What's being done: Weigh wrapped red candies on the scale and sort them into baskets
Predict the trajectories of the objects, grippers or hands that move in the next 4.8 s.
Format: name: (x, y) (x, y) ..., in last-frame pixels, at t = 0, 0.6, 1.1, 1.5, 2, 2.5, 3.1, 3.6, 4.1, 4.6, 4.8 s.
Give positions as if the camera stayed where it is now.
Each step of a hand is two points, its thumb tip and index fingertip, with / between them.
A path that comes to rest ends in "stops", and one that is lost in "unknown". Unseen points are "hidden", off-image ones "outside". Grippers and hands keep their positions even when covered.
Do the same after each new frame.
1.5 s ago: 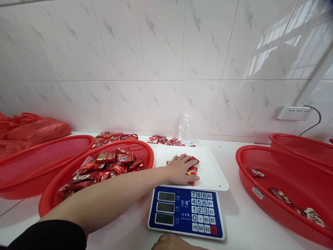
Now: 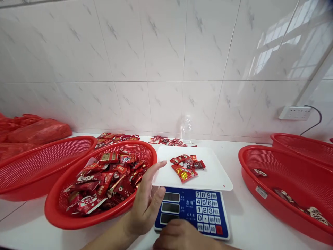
bunch of red wrapped candies: (187, 167) (179, 166) (175, 164) (176, 165) (179, 163) (175, 163) (169, 164) (176, 154) (186, 161) (184, 161) (180, 160)
left hand: (161, 188)/(159, 164) (153, 205)/(152, 184) (155, 204)/(156, 185) (156, 202)/(158, 185) (156, 199)/(159, 184) (156, 200)/(160, 185) (157, 201)/(161, 186) (159, 201)/(162, 187) (160, 202)/(164, 187) stops

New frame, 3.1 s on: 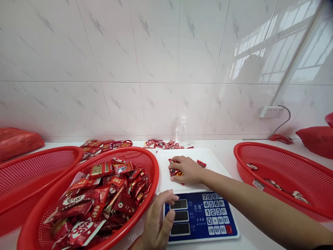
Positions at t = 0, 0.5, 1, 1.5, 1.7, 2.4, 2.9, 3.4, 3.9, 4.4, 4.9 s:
bunch of red wrapped candies: (176, 170) (182, 158) (192, 165) (191, 165) (186, 163) (182, 167) (184, 160) (186, 160) (190, 162) stops
left hand: (169, 212)/(171, 196) (170, 213)/(172, 196) (172, 214)/(174, 196) (173, 214)/(175, 196) (173, 214)/(174, 196) (174, 214)/(175, 196) (175, 214)/(177, 197) (176, 214)/(178, 198) stops
right hand: (172, 181)/(169, 169) (176, 158)/(175, 154) (188, 165)/(188, 161) (186, 165)/(186, 159) (181, 162)/(181, 157) (177, 165)/(177, 161) (179, 159)/(180, 154) (180, 156)/(181, 153) (183, 156)/(183, 153) (184, 161)/(184, 159) (185, 158)/(183, 153)

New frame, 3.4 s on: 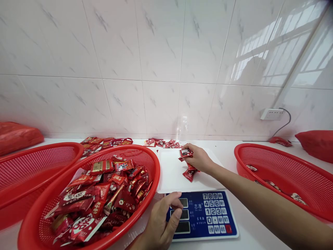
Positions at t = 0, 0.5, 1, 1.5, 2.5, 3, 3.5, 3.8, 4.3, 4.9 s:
bunch of red wrapped candies: (187, 159) (191, 161) (191, 164) (192, 163) (184, 170) (182, 168) (180, 168) (180, 167) (197, 167) (197, 169)
right hand: (182, 155)/(182, 152) (184, 155)/(184, 152) (186, 160)/(185, 158) (186, 157)/(185, 152) (182, 180)/(178, 164) (180, 184)/(174, 159) (175, 178)/(170, 163) (175, 171)/(174, 165) (187, 152)/(186, 150) (196, 161)/(197, 147)

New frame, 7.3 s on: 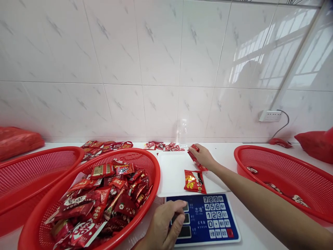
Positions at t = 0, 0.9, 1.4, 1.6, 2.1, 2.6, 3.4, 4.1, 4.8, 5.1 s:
bunch of red wrapped candies: (196, 165) (186, 170) (188, 167) (187, 163) (218, 143) (260, 172) hidden hidden hidden hidden
small square red candy: (174, 163) (174, 163) (174, 163) (174, 163) (174, 163) (174, 163) (197, 162) hidden hidden hidden
left hand: (181, 217)/(187, 206) (181, 217)/(188, 208) (182, 218)/(188, 209) (181, 216)/(188, 208) (181, 216)/(187, 209) (181, 217)/(188, 211) (180, 217)/(187, 209) (190, 233)/(197, 226) (148, 207)/(148, 181) (145, 198)/(149, 187)
right hand: (188, 152)/(189, 150) (178, 184)/(175, 166) (182, 173)/(182, 165) (182, 166)/(182, 161) (211, 136)/(211, 137) (244, 157)/(247, 156) (196, 165)/(195, 161) (214, 178)/(210, 167) (195, 208)/(180, 185) (210, 213)/(194, 186)

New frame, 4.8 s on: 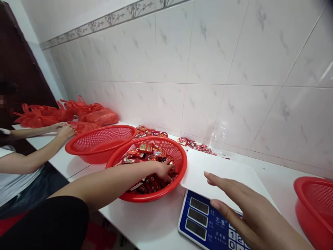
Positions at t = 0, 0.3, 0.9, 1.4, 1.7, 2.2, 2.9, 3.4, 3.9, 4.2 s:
handful of red candy packets: hidden (172, 168) (172, 167) (168, 157) (173, 148) (211, 172) (217, 173) (223, 176) stops
left hand: (171, 184)/(175, 165) (170, 177)/(174, 170) (168, 180)/(175, 164) (169, 164)/(170, 160) (176, 152)/(175, 150) (215, 161)/(213, 159) (203, 170)/(204, 158) (197, 150)/(197, 149) (175, 177)/(176, 168) (174, 174)/(175, 168)
right hand: (215, 201)/(203, 174) (230, 213)/(218, 181) (226, 204)/(216, 178) (226, 201)/(215, 175) (229, 199)/(219, 173) (240, 198)/(228, 171) (241, 188)/(231, 164) (245, 191)/(235, 166) (240, 192)/(230, 168) (239, 191)/(228, 168)

